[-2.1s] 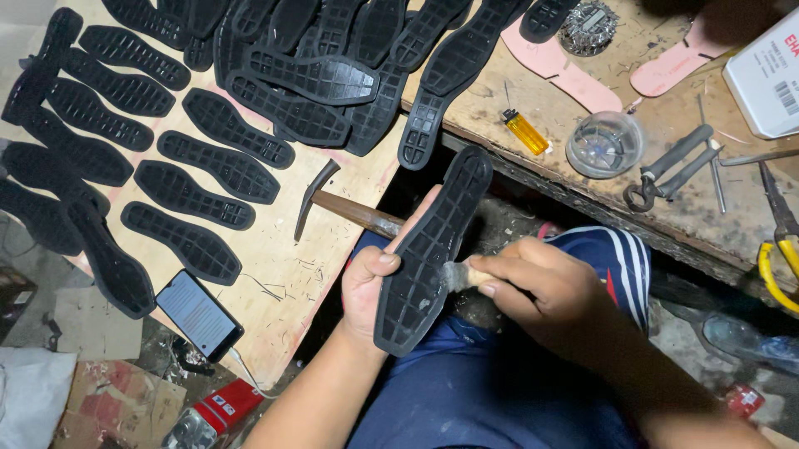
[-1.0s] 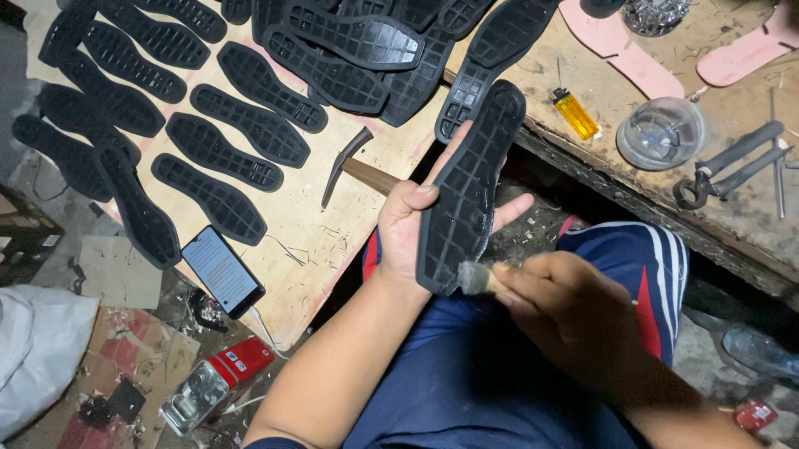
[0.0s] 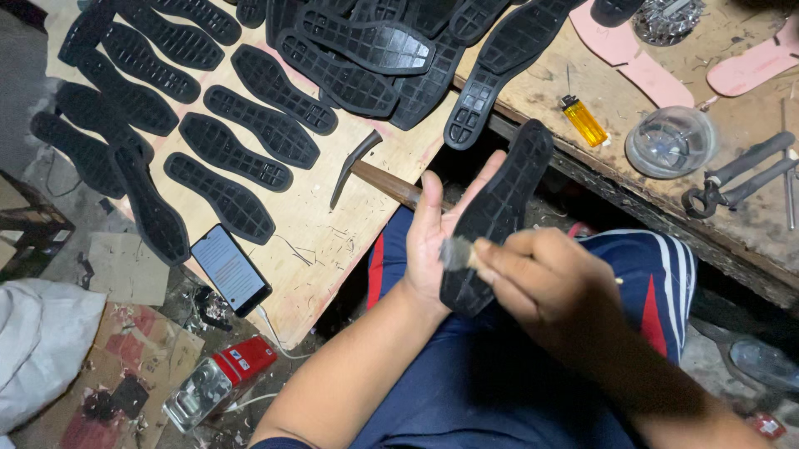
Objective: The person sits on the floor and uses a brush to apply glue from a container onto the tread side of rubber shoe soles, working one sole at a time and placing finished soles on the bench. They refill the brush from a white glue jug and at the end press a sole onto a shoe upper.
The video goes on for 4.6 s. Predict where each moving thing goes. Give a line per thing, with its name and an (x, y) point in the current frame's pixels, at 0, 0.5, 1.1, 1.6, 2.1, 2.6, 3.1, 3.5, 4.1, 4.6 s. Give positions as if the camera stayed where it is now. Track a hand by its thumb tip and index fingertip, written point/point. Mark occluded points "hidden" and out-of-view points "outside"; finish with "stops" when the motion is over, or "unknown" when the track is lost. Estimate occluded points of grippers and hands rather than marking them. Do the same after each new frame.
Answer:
black rubber shoe sole: (498, 215) (447, 200) (473, 243) (481, 243) (481, 245) (483, 266) (474, 277) (460, 274) (451, 283) (446, 278)
small wooden-handled glue brush: (476, 257) (472, 326) (515, 213) (469, 261) (472, 264) (552, 194) (555, 192) (579, 190) (566, 200) (579, 212)
left hand: (425, 175)/(506, 157) (351, 164)/(456, 127) (396, 184)/(488, 157) (409, 185)/(495, 162) (403, 184)/(498, 163) (423, 212)/(501, 186) (446, 235)/(502, 199) (428, 241)/(482, 198) (421, 239)/(477, 205) (414, 234)/(479, 203)
right hand: (493, 281)/(489, 255) (479, 328)/(480, 325) (529, 236)/(527, 221) (492, 286)/(480, 258) (493, 284)/(481, 260) (563, 224)/(562, 194) (573, 217)/(578, 195) (595, 215)/(594, 191) (592, 230)/(589, 208) (590, 233)/(601, 206)

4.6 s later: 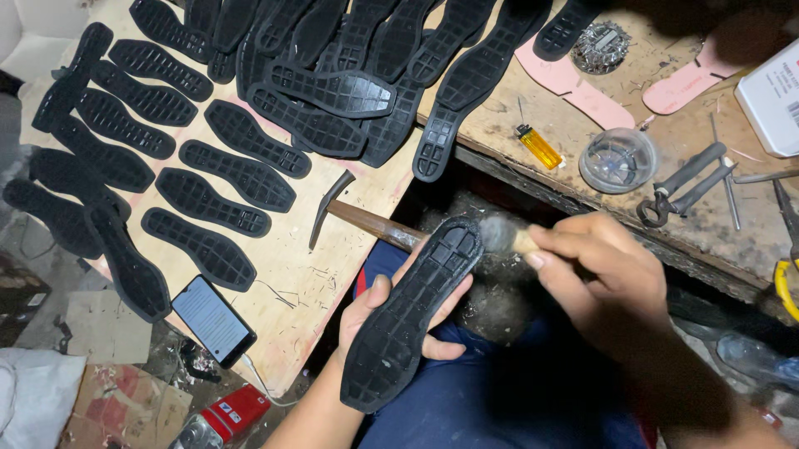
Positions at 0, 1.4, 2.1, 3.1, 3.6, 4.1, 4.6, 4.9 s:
black rubber shoe sole: (412, 314) (432, 273) (440, 222) (451, 242) (406, 283) (335, 239) (297, 231) (313, 170)
small wooden-handled glue brush: (523, 242) (477, 281) (466, 311) (427, 304) (494, 259) (555, 285) (534, 277) (527, 272)
left hand: (377, 276)/(437, 239) (384, 275)/(451, 244) (376, 237)/(437, 203) (354, 254)/(420, 221) (312, 296)/(361, 262) (256, 271)/(265, 238) (217, 259)/(221, 234) (216, 178)/(234, 157)
right hand: (535, 261)/(540, 235) (496, 299)/(493, 278) (488, 329)/(481, 305) (452, 306)/(448, 289) (518, 262)/(511, 249) (575, 279)/(550, 274) (552, 278)/(530, 263) (545, 274)/(523, 259)

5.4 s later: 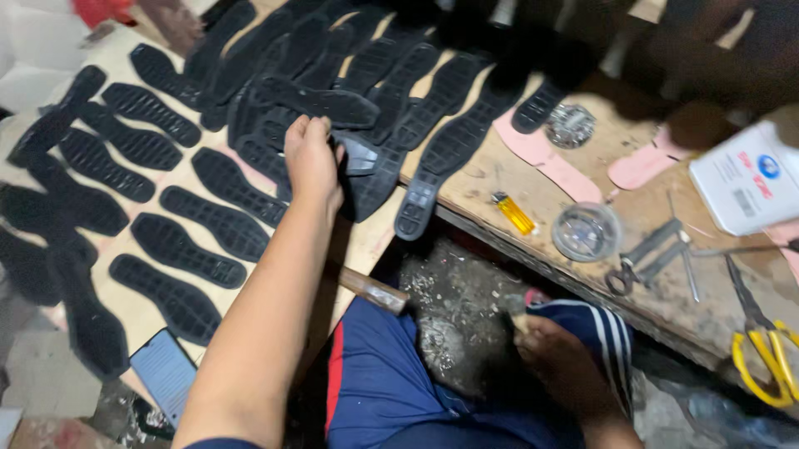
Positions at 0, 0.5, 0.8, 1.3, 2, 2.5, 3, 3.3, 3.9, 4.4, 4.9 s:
small wooden-handled glue brush: (521, 323) (610, 332) (738, 388) outside outside outside hidden hidden hidden hidden hidden
white plastic glue jug: (747, 177) (747, 177) (747, 177) (747, 177) (747, 177) (747, 177) (774, 165) (789, 179) (684, 298) (440, 359) (431, 382)
white round jug cap: hidden hidden hidden hidden hidden outside outside outside outside (564, 442) outside
left hand: (325, 112)/(323, 110) (554, 334)/(555, 326) (493, 368)/(492, 368) (513, 356)/(512, 370) (539, 370)/(543, 369) (515, 380)/(518, 382) (504, 381)/(495, 385) (494, 379)/(493, 387) outside/(589, 395) outside/(465, 413) outside/(434, 397)
right hand: (525, 334)/(509, 322) (601, 344)/(579, 334) (709, 403)/(686, 377) outside outside outside outside outside outside outside outside/(503, 427)

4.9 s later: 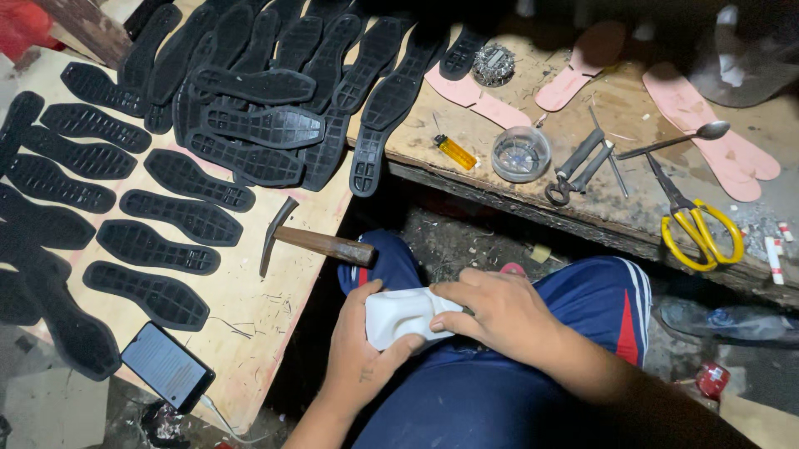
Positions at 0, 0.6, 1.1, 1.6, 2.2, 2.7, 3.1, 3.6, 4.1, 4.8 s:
white plastic glue jug: (407, 318) (403, 316) (405, 303) (407, 302) (403, 301) (401, 302) (406, 297) (416, 278) (424, 271) (424, 267)
white round jug cap: (449, 301) (444, 300) (446, 293) (451, 297) (603, 193) (611, 193) stops
clear plastic glue cup: (521, 153) (521, 153) (521, 153) (521, 153) (521, 153) (520, 152) (504, 196) (496, 233) stops
left hand: (411, 338)/(377, 286) (392, 299)/(386, 266) (394, 291)/(382, 260) (400, 291)/(388, 258) (394, 286)/(385, 255) (388, 289)/(378, 259) (386, 285)/(374, 258) (389, 275)/(372, 246) (387, 272)/(370, 242) (379, 268)/(362, 238)
right hand: (437, 327)/(436, 293) (444, 314)/(432, 269) (449, 309)/(450, 274) (460, 305)/(438, 286) (567, 183)/(592, 160) (498, 173)/(540, 112) (486, 224)/(506, 148) (483, 274)/(459, 206) (466, 285)/(432, 224) (467, 283)/(410, 238)

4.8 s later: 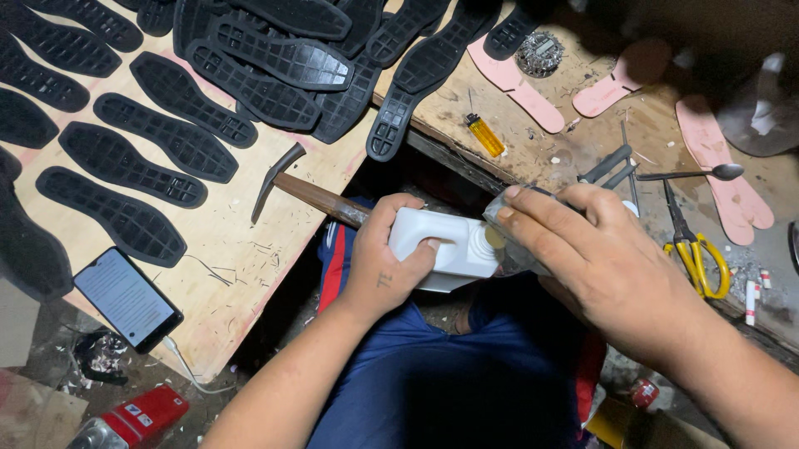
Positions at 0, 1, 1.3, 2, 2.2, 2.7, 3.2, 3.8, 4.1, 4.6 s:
white plastic glue jug: (442, 248) (451, 233) (455, 234) (441, 260) (421, 268) (445, 269) (440, 267) (425, 265) (418, 266) (417, 272)
white round jug cap: (630, 208) (630, 208) (630, 208) (630, 208) (630, 208) (630, 208) (629, 213) (444, 260) (438, 261) (441, 267)
clear plastic glue cup: (522, 227) (541, 212) (560, 208) outside outside outside hidden hidden hidden hidden
left hand: (432, 242)/(418, 206) (443, 223)/(425, 183) (445, 223)/(429, 186) (425, 254)/(415, 222) (401, 260)/(390, 233) (426, 265)/(414, 235) (422, 262)/(411, 232) (411, 265)/(401, 236) (407, 264)/(397, 236) (407, 270)/(398, 241)
right hand: (546, 279)/(503, 217) (577, 260)/(519, 224) (559, 248)/(526, 224) (769, 244)/outside outside outside (681, 222)/(691, 200) (485, 272)/(478, 243) (473, 275)/(462, 253) (473, 290)/(466, 253)

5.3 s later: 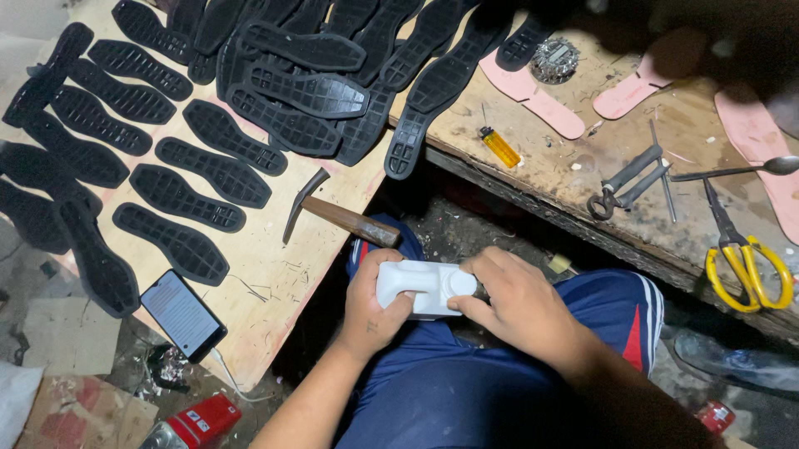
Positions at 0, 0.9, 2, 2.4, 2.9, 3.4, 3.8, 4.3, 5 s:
white plastic glue jug: (422, 288) (436, 290) (438, 289) (442, 291) (443, 290) (447, 293) (599, 343) outside outside
left hand: (409, 290)/(401, 262) (424, 291)/(416, 259) (429, 291)/(423, 260) (429, 293)/(424, 259) (430, 292)/(426, 257) (430, 291)/(431, 259) (583, 350)/(588, 304) (510, 305)/(507, 314) (522, 320)/(520, 314)
right hand: (458, 305)/(462, 273) (477, 307)/(480, 272) (489, 316)/(484, 275) (487, 314)/(485, 274) (483, 313)/(493, 278) (489, 312)/(498, 278) (615, 387)/(633, 336) outside outside

